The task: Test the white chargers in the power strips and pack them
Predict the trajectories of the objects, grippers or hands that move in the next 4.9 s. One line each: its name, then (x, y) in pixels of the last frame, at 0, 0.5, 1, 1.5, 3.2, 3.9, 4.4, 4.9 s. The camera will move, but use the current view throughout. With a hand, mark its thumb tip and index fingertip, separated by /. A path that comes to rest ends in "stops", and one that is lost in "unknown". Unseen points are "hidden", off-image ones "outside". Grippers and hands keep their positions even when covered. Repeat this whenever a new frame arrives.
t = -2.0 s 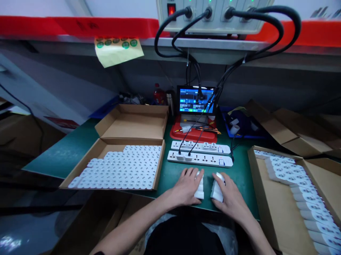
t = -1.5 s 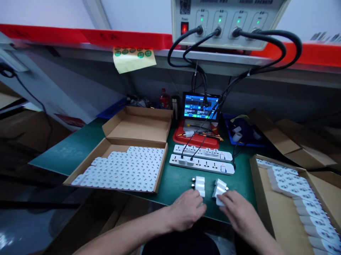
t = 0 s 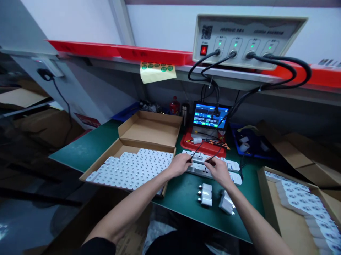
thin black test cable: (194, 153) (216, 158) (221, 159) stops
thin black test cable: (213, 157) (233, 164) stops
white charger: (190, 169) (190, 169) (190, 169) (190, 169) (133, 149) hidden hidden hidden
white charger: (206, 202) (206, 202) (206, 202) (206, 202) (206, 202) (206, 200) (189, 165) (188, 165)
white charger: (225, 208) (225, 208) (225, 208) (225, 208) (223, 204) (201, 166) (197, 167) (197, 170)
left hand: (190, 164)/(191, 165) (216, 169)/(217, 172) (217, 171)/(217, 172) (201, 170)/(202, 164) (142, 145)/(140, 145) (204, 211)/(206, 209) (188, 166)/(191, 163) (187, 165)/(190, 164)
right hand: (206, 163)/(206, 164) (227, 172)/(227, 175) (227, 172)/(227, 175) (228, 171)/(230, 175) (224, 190)/(223, 189) (204, 169)/(197, 163) (204, 171)/(197, 166) (229, 173)/(229, 176)

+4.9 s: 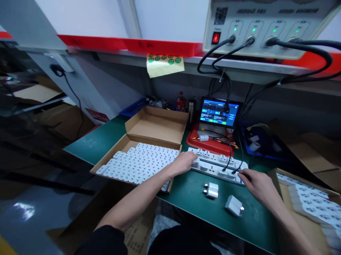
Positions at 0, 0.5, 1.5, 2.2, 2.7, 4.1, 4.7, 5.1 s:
thin black test cable: (229, 160) (229, 160) (201, 149) (202, 151) stops
thin black test cable: (241, 164) (241, 164) (213, 155) stops
white charger: (223, 174) (223, 174) hidden hidden (225, 172) (130, 146) hidden hidden
white charger: (212, 193) (212, 193) (212, 193) (212, 193) (212, 193) (212, 193) (213, 191) (225, 180)
white charger: (233, 208) (233, 208) (233, 208) (233, 208) (233, 208) (229, 205) (236, 174) (232, 174)
left hand: (194, 162)/(196, 161) (204, 168)/(204, 164) (197, 160)/(197, 161) (197, 160)/(198, 158) (222, 175)/(225, 173) (135, 142)/(131, 147) (218, 200)/(218, 199) (224, 185)/(225, 181)
right hand: (239, 173)/(238, 176) (235, 173)/(235, 175) (208, 162)/(207, 165) (209, 164)/(209, 165) (235, 174)/(232, 170) (228, 197)/(229, 200) (238, 177)/(231, 170) (235, 178)/(230, 172)

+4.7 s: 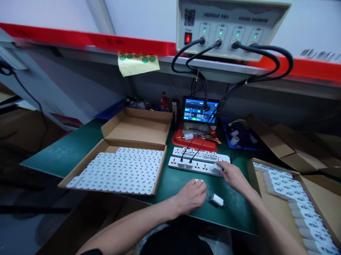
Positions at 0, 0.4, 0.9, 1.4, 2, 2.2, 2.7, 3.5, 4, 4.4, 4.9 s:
thin black test cable: (185, 150) (185, 150) (185, 150) (186, 150) (204, 152) (209, 152) (209, 153) (212, 154) stops
thin black test cable: (196, 153) (196, 153) (196, 153) (196, 153) (224, 157) stops
white charger: (181, 164) (181, 164) (181, 164) hidden hidden hidden hidden (183, 160) (164, 142) (151, 143) (154, 148)
white charger: (189, 166) (189, 166) hidden hidden hidden hidden hidden (190, 162) (177, 152) (156, 144) (158, 146)
white charger: (199, 186) (208, 174) (207, 166) stops
left hand: (202, 194)/(203, 193) (207, 179)/(208, 175) (204, 168)/(207, 168) (181, 159)/(182, 157) (204, 162)/(204, 165) (208, 162)/(209, 165) (208, 163)/(207, 165) (182, 164)/(184, 159) (162, 138)/(165, 136) (148, 145)/(153, 144) (168, 156)/(168, 155)
right hand: (220, 170)/(214, 164) (218, 171)/(214, 166) (219, 171)/(214, 166) (189, 161)/(190, 162) (219, 165)/(218, 166) (217, 164)/(216, 166) (217, 165)/(216, 168) (192, 165)/(188, 159) (174, 147)/(173, 146) (161, 145)/(157, 143) (206, 177)/(205, 176)

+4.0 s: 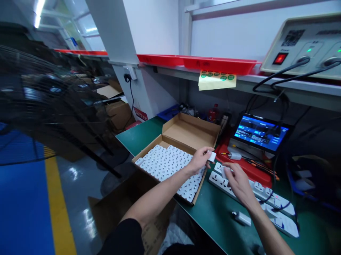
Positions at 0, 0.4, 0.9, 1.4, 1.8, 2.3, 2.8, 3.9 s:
thin black test cable: (271, 194) (271, 194) (271, 194) (271, 194) (271, 194) (271, 194) (269, 193) (233, 169)
thin black test cable: (286, 205) (286, 205) (286, 205) (286, 205) (286, 205) (286, 205) (286, 205) (246, 180)
white charger: (212, 157) (197, 152) (198, 158) stops
white charger: (226, 172) (202, 154) (204, 158) (205, 161) stops
white charger: (243, 219) (243, 219) (243, 219) (241, 211) (225, 182) (227, 187) (230, 188) (230, 188)
white charger: outside outside outside (261, 211) (235, 187) (237, 191) (242, 196) (242, 196)
left hand: (212, 152)/(214, 150) (194, 153)/(198, 153) (213, 173)/(212, 171) (240, 216)/(241, 211) (222, 182)/(225, 180) (222, 185)/(226, 185) (266, 208)/(262, 207) (227, 180)/(227, 182)
right hand: (226, 167)/(222, 164) (207, 158)/(202, 154) (258, 220)/(255, 217) (261, 214)/(254, 202) (240, 193)/(235, 186) (241, 197)/(235, 186) (277, 211)/(279, 218) (239, 189)/(237, 191)

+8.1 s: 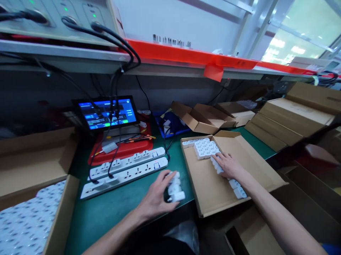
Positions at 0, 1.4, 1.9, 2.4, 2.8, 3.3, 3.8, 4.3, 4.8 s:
stack of white chargers: (175, 187) (101, 194) outside (70, 195) (111, 206) (110, 205) (108, 208) (117, 202) (106, 207)
stack of white chargers: (218, 164) hidden hidden (150, 172) (132, 197) (131, 197) (130, 192) (146, 190) (138, 192)
left hand: (174, 201)/(177, 174) (122, 209)/(109, 182) (50, 206)/(27, 169) unknown

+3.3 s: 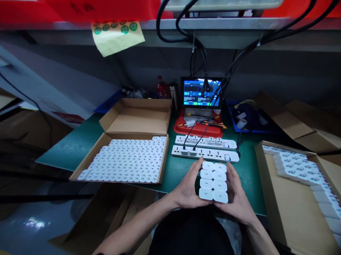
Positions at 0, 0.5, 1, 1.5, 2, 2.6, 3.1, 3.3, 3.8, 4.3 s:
thin black test cable: (188, 137) (188, 137) (188, 137) (188, 137) (188, 137) (188, 137) (188, 137) (188, 137) (206, 139) (214, 138)
thin black test cable: (200, 140) (200, 140) (200, 140) (200, 140) (200, 140) (201, 138) (201, 140) (201, 139) (230, 142) (228, 142)
stack of white chargers: (207, 181) (204, 182) (199, 176) stops
left hand: (212, 204)/(201, 157) (201, 194)/(216, 175) (203, 195)/(209, 181) (210, 163)/(212, 160) (208, 154)/(212, 152) (198, 151)/(196, 149) (185, 148)/(186, 149) (184, 148)/(185, 150) (206, 150)/(206, 153) (213, 149)/(213, 152)
right hand: (215, 200)/(227, 164) (220, 194)/(234, 162) (221, 194)/(212, 184) (229, 160)/(223, 154) (224, 157)/(218, 152) (205, 151)/(203, 147) (196, 150)/(195, 151) (195, 149)/(194, 150) (225, 152)/(224, 154) (223, 152)/(223, 154)

